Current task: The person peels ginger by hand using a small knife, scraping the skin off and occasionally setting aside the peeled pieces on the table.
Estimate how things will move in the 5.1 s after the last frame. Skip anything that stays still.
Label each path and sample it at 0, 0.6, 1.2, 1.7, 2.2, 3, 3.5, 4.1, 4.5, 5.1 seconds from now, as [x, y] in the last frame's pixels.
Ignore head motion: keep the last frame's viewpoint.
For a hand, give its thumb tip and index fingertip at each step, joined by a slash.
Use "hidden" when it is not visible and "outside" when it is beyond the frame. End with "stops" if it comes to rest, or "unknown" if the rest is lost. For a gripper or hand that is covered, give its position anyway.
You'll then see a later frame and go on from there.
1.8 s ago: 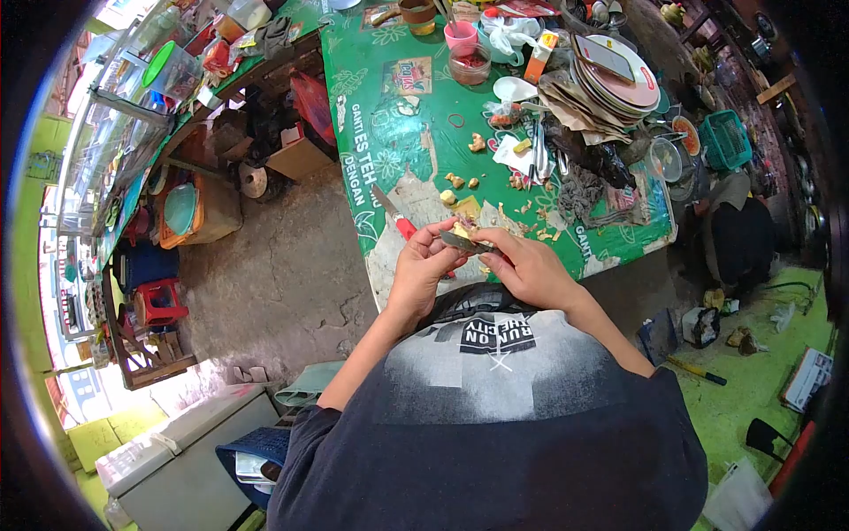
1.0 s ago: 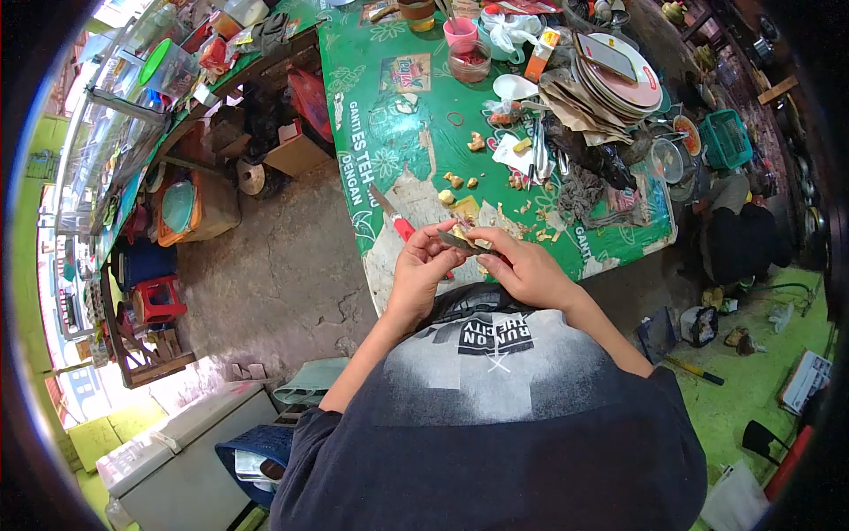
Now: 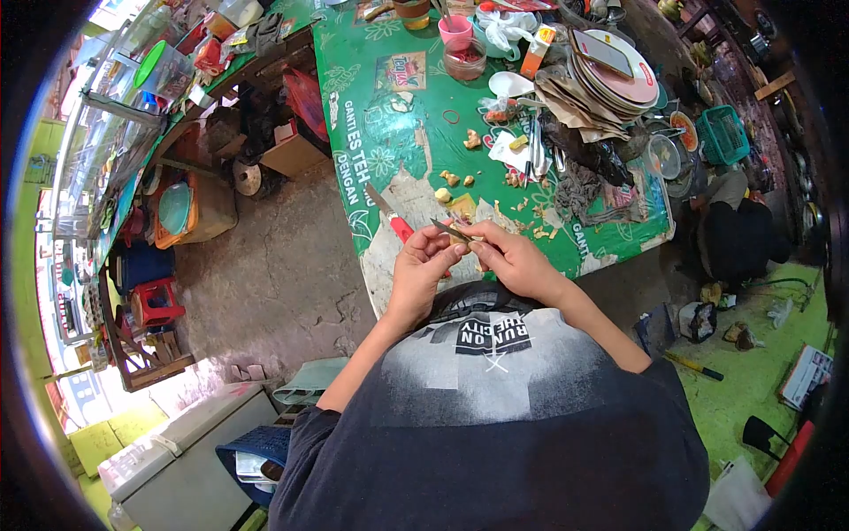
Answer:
small dark-bladed knife: [460, 235] [462, 238] [462, 237] [461, 234] [459, 230] [461, 239] [462, 229] [489, 216] [521, 214] [478, 227]
partly peeled ginger piece: [459, 246] [445, 224] [445, 227] [448, 233] [450, 237] [448, 223] [450, 228] [456, 212] [474, 207] [462, 208]
left hand: [459, 250]/[452, 224] [440, 231]/[435, 212] [439, 231]/[434, 214] [446, 234]/[436, 214] [451, 238]/[439, 220] [440, 234]/[439, 210] [447, 235]/[441, 213] [447, 222]/[448, 200] [449, 210]/[471, 201] [457, 220]/[457, 201]
right hand: [476, 249]/[465, 233] [481, 253]/[466, 225] [477, 251]/[467, 225] [477, 249]/[468, 219] [477, 244]/[470, 220] [481, 252]/[468, 217] [478, 247]/[468, 223] [501, 215]/[487, 197] [520, 211]/[515, 200] [497, 244]/[483, 209]

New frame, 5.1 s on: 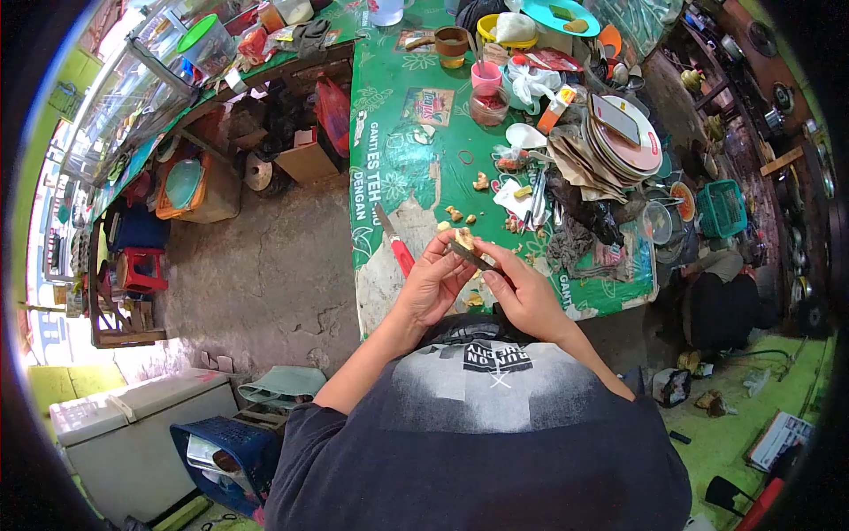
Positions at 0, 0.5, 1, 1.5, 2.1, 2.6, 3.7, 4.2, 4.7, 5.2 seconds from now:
small dark-bladed knife: [475, 259] [475, 255] [472, 262] [479, 276] [503, 305] [528, 290] [528, 274] [526, 272] [522, 283] [523, 280]
partly peeled ginger piece: [463, 240] [465, 240] [463, 246] [470, 277] [490, 301] [522, 293] [521, 283] [519, 283] [498, 267] [503, 267]
left hand: [457, 250]/[459, 233] [459, 250]/[459, 234] [456, 261]/[453, 246] [467, 283]/[462, 258] [488, 312]/[480, 277] [520, 307]/[516, 276] [513, 292]/[515, 273] [512, 292]/[512, 271] [499, 277]/[487, 245] [503, 281]/[494, 249]
right hand: [489, 277]/[483, 244] [491, 276]/[482, 244] [489, 281]/[481, 256] [498, 295]/[489, 270] [522, 318]/[508, 291] [547, 307]/[537, 286] [546, 287]/[530, 263] [543, 282]/[530, 262] [541, 295]/[523, 266] [540, 293]/[528, 268]

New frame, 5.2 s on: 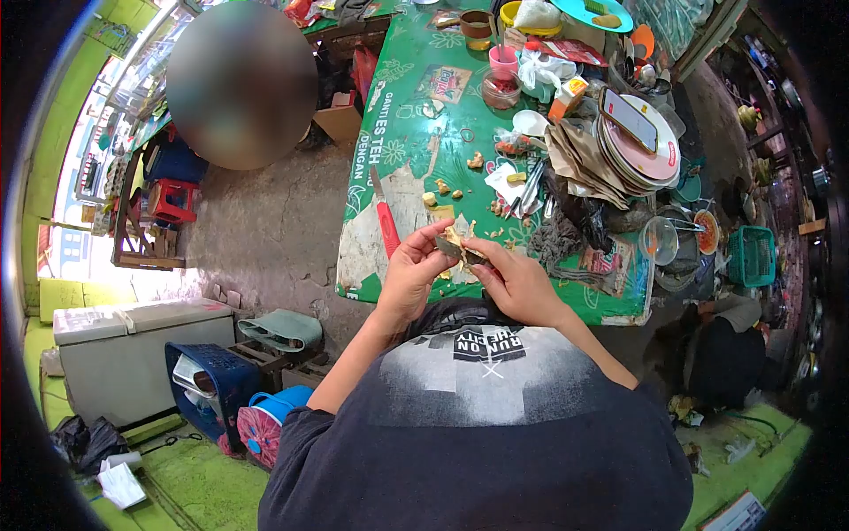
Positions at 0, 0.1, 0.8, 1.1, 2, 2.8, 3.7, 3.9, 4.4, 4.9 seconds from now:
small dark-bladed knife: [463, 255] [463, 254] [462, 253] [459, 254] [461, 263] [463, 257] [441, 269] [424, 276] [394, 246] [396, 237]
partly peeled ginger piece: [452, 239] [453, 240] [449, 244] [451, 259] [453, 267] [452, 264] [429, 274] [416, 277] [379, 240] [398, 221]
left hand: [447, 252]/[448, 220] [452, 256]/[452, 224] [450, 258]/[447, 224] [452, 267]/[453, 234] [441, 268]/[456, 242] [439, 266]/[456, 246] [412, 278]/[432, 259] [399, 280]/[419, 260] [371, 245]/[384, 220] [389, 227]/[397, 205]
right hand: [478, 272]/[470, 243] [480, 272]/[472, 244] [476, 271]/[467, 241] [476, 271]/[469, 245] [481, 280]/[467, 248] [481, 271]/[464, 242] [454, 286]/[440, 259] [439, 291]/[425, 261] [405, 265]/[399, 236] [406, 257]/[405, 224]

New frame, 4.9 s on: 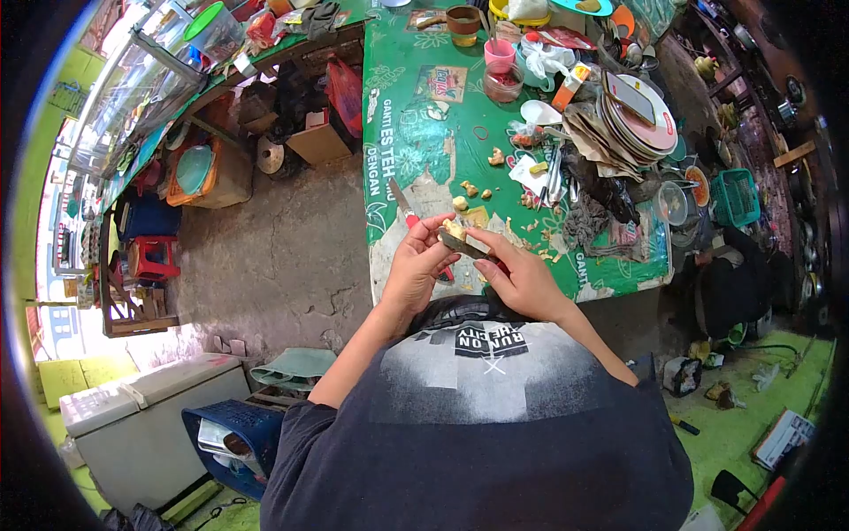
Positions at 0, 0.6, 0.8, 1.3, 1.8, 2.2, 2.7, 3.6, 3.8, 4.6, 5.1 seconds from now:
partly peeled ginger piece: [454, 231] [456, 236] [455, 241] [454, 249] [447, 233] [448, 236] [453, 241] [454, 237] stops
left hand: [448, 239]/[447, 215] [452, 244]/[453, 219] [453, 249]/[453, 223] [454, 256]/[453, 229] [438, 241]/[440, 214] [440, 243]/[443, 220] [446, 250]/[451, 229] [445, 245]/[451, 217] stops

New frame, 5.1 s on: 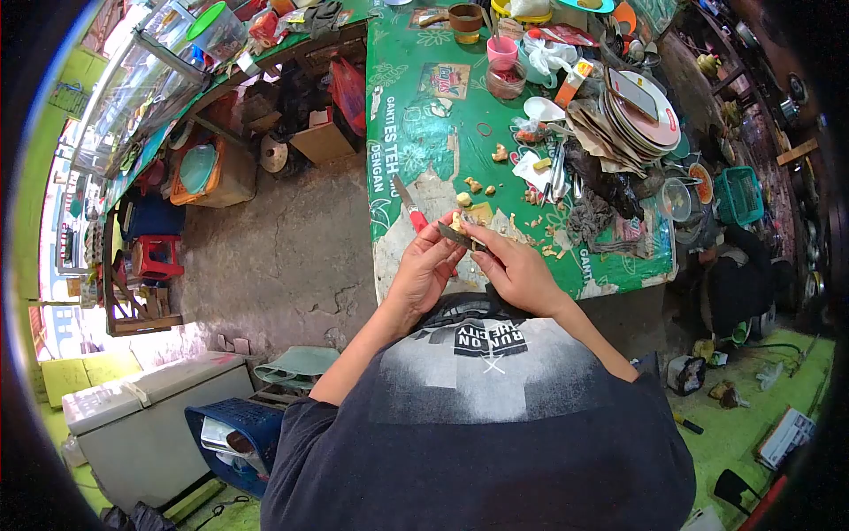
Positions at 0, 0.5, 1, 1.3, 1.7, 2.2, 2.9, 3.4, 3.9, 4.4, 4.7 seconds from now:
small dark-bladed knife: [464, 240] [464, 234] [466, 236] [467, 238] [495, 226] [465, 238] [466, 234] [467, 230] [481, 234] [478, 252] [477, 243]
partly peeled ginger piece: [458, 226] [461, 228] [464, 238] [464, 243] [454, 230] [455, 229] [455, 230] [458, 237] stops
left hand: [450, 238]/[455, 213] [459, 240]/[460, 213] [462, 246]/[467, 222] [458, 252]/[464, 228] [437, 228]/[458, 216] [443, 234]/[456, 222] [450, 236]/[458, 222] [454, 243]/[459, 225] stops
right hand: [478, 259]/[468, 225] [480, 253]/[473, 227] [482, 256]/[479, 230] [481, 254]/[477, 228] [510, 225]/[495, 209] [479, 256]/[470, 220] [479, 254]/[471, 220] [481, 248]/[475, 218] [488, 239]/[476, 218] [489, 263]/[469, 227] [486, 256]/[468, 227]

